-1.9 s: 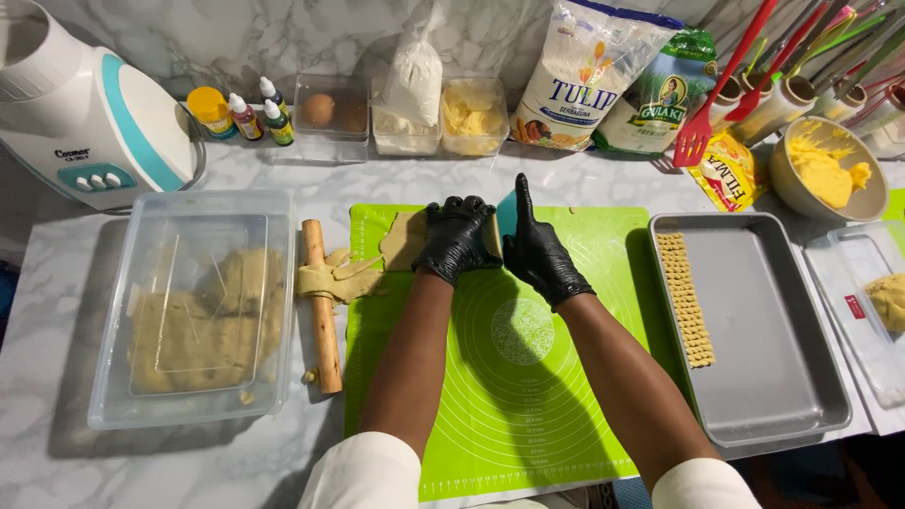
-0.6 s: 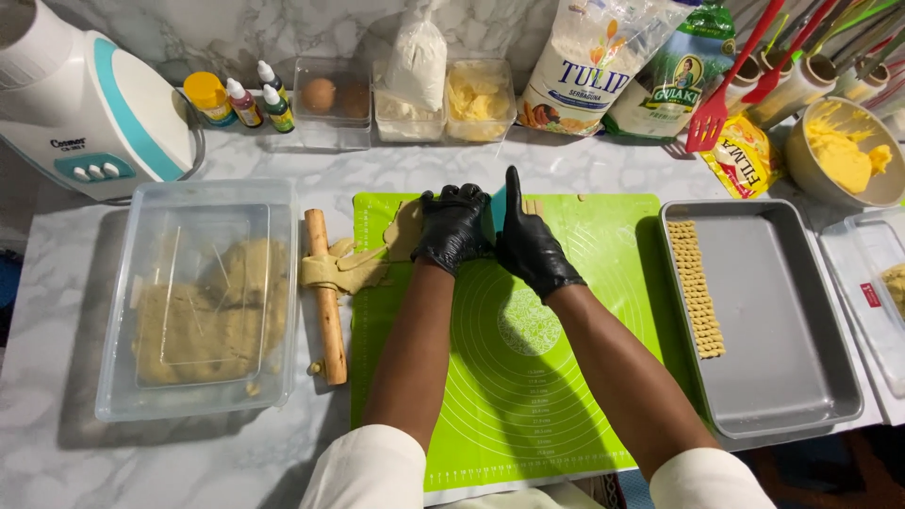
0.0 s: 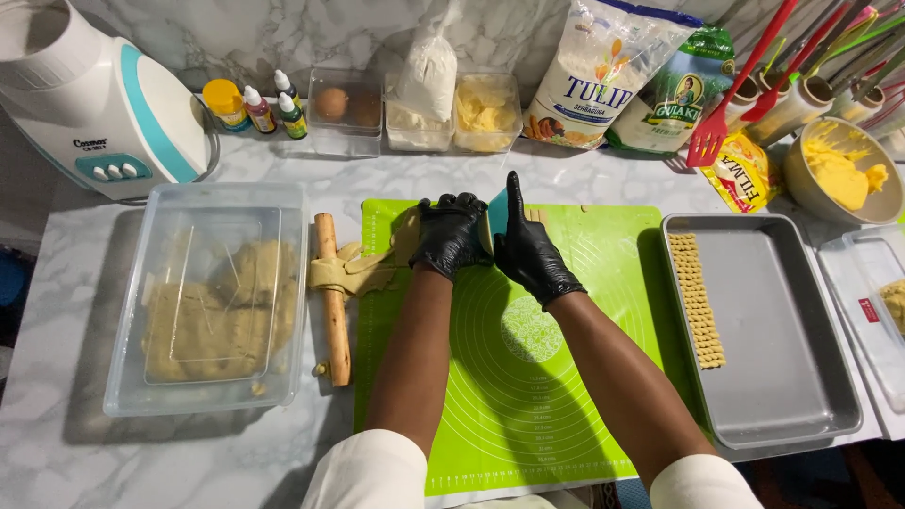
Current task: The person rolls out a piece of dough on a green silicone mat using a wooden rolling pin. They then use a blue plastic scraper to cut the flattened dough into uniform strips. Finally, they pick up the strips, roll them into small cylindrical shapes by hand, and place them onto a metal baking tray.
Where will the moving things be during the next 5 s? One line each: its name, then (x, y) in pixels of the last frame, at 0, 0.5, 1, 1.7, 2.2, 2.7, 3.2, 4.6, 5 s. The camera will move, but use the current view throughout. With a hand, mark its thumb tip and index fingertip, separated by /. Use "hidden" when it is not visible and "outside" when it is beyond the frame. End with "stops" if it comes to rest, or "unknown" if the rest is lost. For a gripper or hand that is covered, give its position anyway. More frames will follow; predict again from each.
blue plastic scraper: (498, 213) (499, 239) (491, 211) (495, 223) (479, 213) (485, 228) (469, 210) (469, 234) (455, 213)
left hand: (482, 245)/(484, 204) (474, 247)/(476, 205) (479, 247)/(475, 214) (473, 258)/(468, 210) (466, 252)/(463, 208) (456, 256)/(455, 208) (449, 243)/(450, 209) (445, 255)/(443, 209) (449, 258)/(441, 208)
right hand: (499, 240)/(510, 193) (499, 278)/(497, 223) (491, 238)/(507, 190) (496, 248)/(513, 198) (479, 239)/(489, 191) (481, 260)/(495, 216) (471, 237)/(481, 185) (460, 264)/(474, 222) (452, 246)/(465, 195)

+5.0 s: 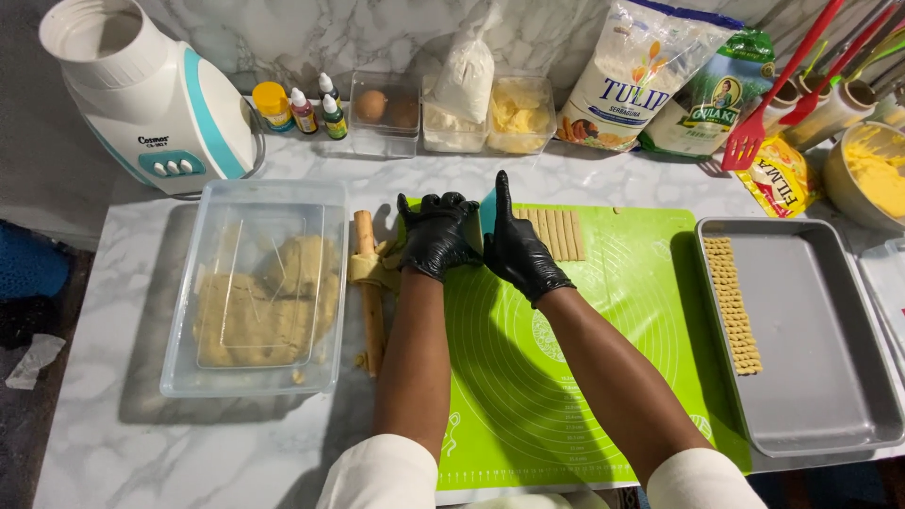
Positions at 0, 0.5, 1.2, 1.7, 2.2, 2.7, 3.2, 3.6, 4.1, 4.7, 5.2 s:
blue plastic scraper: (488, 212) (489, 239) (480, 210) (484, 220) (470, 210) (475, 231) (463, 211) (465, 238) (457, 210) (457, 221) (440, 215)
left hand: (480, 256)/(473, 207) (479, 258)/(468, 205) (481, 249)/(464, 205) (469, 252)/(458, 205) (470, 252)/(456, 208) (461, 262)/(457, 204) (451, 258)/(447, 205) (452, 263)/(449, 201) (443, 258)/(439, 208) (438, 252)/(430, 209) (441, 250)/(430, 213)
right hand: (485, 244)/(499, 194) (473, 255)/(499, 210) (476, 237)/(488, 188) (479, 247)/(490, 207) (467, 238)/(481, 188) (477, 269)/(476, 214) (468, 239)/(482, 174) (453, 255)/(472, 206) (461, 236)/(476, 172) (456, 242)/(474, 187) (414, 244)/(446, 198)

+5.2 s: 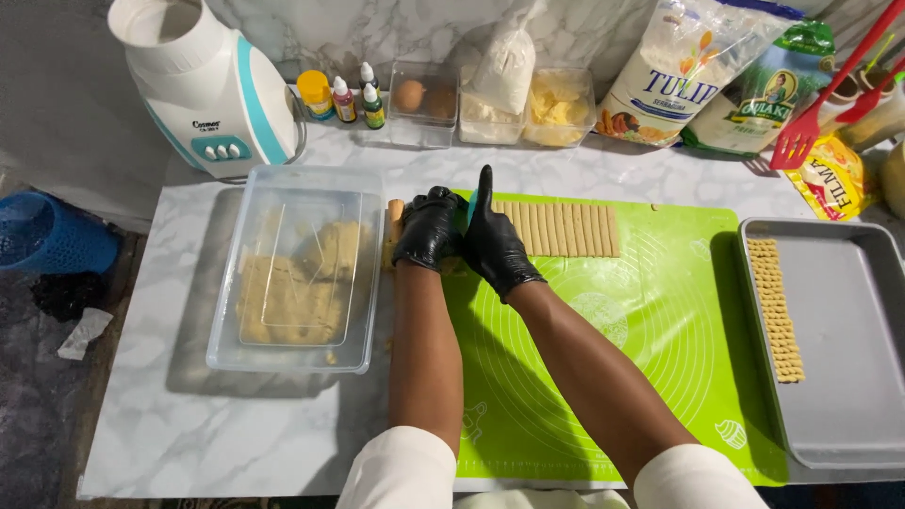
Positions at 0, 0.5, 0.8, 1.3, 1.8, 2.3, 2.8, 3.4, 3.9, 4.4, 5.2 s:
blue plastic scraper: (474, 209) (642, 189) (666, 191) (673, 200) stops
dough strip: (614, 232) (614, 232) (614, 232) (613, 234) (616, 234) (576, 314) (551, 310) hidden hidden hidden hidden
left hand: (470, 244)/(461, 207) (464, 230)/(461, 196) (461, 228)/(468, 207) (465, 305)/(487, 279) (490, 307)/(503, 279) (579, 336)/(573, 297) (531, 331)/(532, 306) (539, 360)/(542, 302) (547, 379)/(553, 331) (549, 379)/(557, 331) (530, 399)/(546, 348)
right hand: (447, 236)/(480, 192) (638, 201)/(666, 174) (656, 202)/(676, 172) (614, 215)/(613, 217) (613, 221)/(614, 218) (596, 303)/(595, 286) (578, 312)/(574, 298) (552, 346)/(546, 306) (561, 368)/(553, 327) (571, 359)/(560, 327) (550, 407)/(546, 362)

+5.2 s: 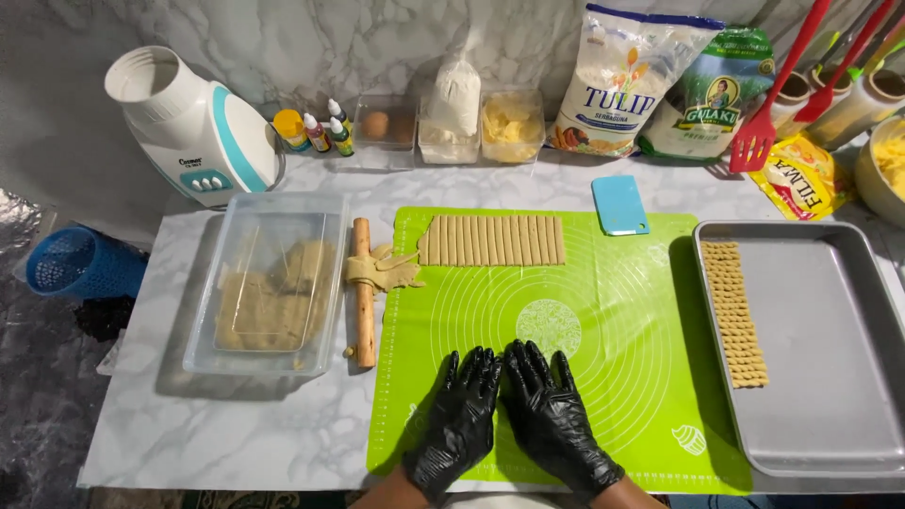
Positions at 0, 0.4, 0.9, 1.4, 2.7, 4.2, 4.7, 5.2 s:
left hand: (483, 391)/(499, 342) (484, 400)/(500, 348) (494, 370)/(507, 331) (492, 374)/(505, 330) (495, 392)/(505, 343) (512, 379)/(510, 334) (526, 377)/(503, 325) (520, 384)/(490, 328)
right hand: (509, 401)/(503, 357) (507, 395)/(504, 347) (504, 373)/(510, 326) (503, 376)/(509, 326) (507, 386)/(510, 339) (523, 378)/(527, 328) (526, 370)/(529, 319) (533, 375)/(542, 322)

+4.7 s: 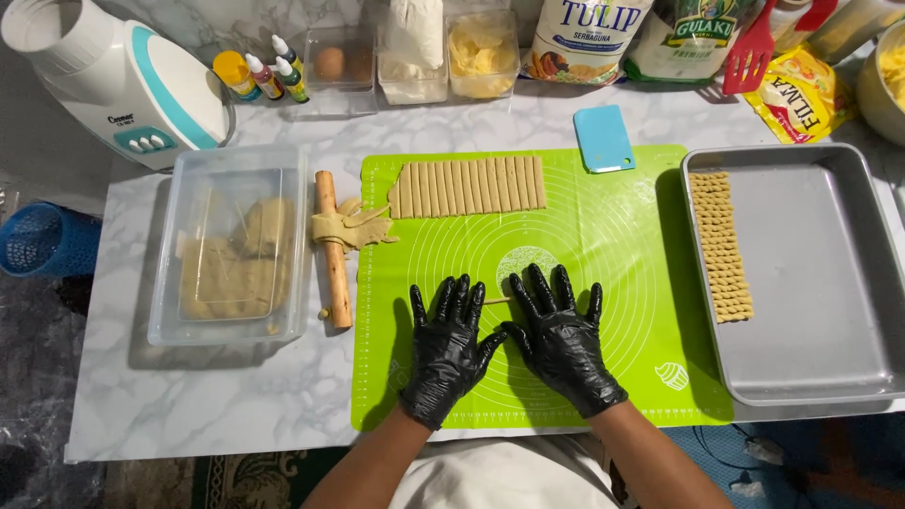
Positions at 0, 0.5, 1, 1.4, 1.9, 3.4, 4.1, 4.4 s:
left hand: (507, 337)/(481, 285) (501, 344)/(467, 289) (480, 351)/(453, 298) (480, 352)/(446, 304) (489, 366)/(474, 321) (483, 301)/(475, 266) (517, 315)/(510, 316) (500, 303)/(501, 286)
right hand: (506, 330)/(507, 278) (514, 334)/(521, 280) (523, 327)/(531, 271) (528, 326)/(533, 269) (531, 296)/(517, 258) (493, 300)/(483, 281) (495, 295)/(491, 278) (511, 289)/(507, 278)

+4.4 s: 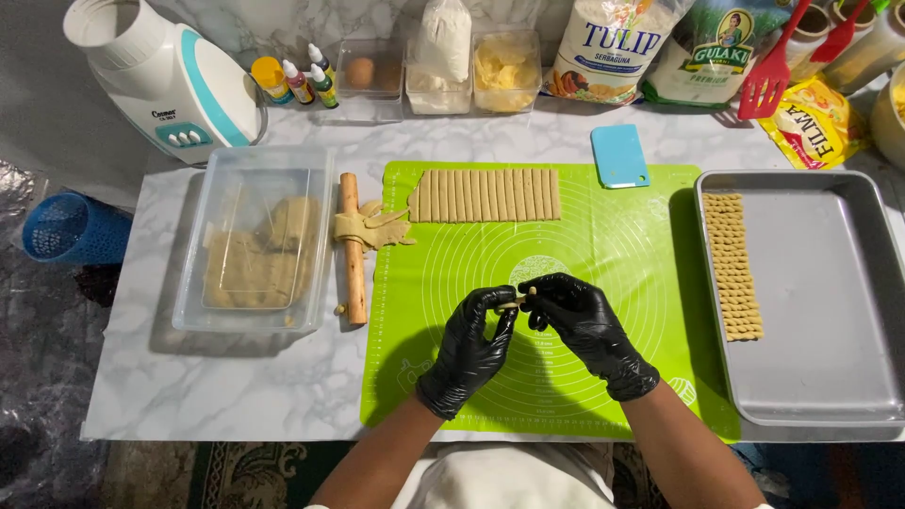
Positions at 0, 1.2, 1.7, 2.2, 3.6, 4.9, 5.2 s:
blue plastic scraper: (619, 156) (619, 156) (619, 156) (619, 156) (619, 156) (621, 146) (619, 181)
dough strip: (515, 303) (516, 304) (518, 305) (515, 307) (496, 285) stops
left hand: (513, 309)/(515, 293) (512, 308)/(514, 291) (502, 297)/(505, 294) (501, 296)/(504, 306) (489, 293)/(481, 292) (478, 294)/(482, 281) (488, 300)/(490, 283)
right hand: (524, 296)/(520, 285) (530, 302)/(529, 290) (529, 311)/(531, 287) (525, 315)/(523, 289) (514, 281)/(506, 276) (606, 173)/(647, 151) (612, 203)/(644, 185)

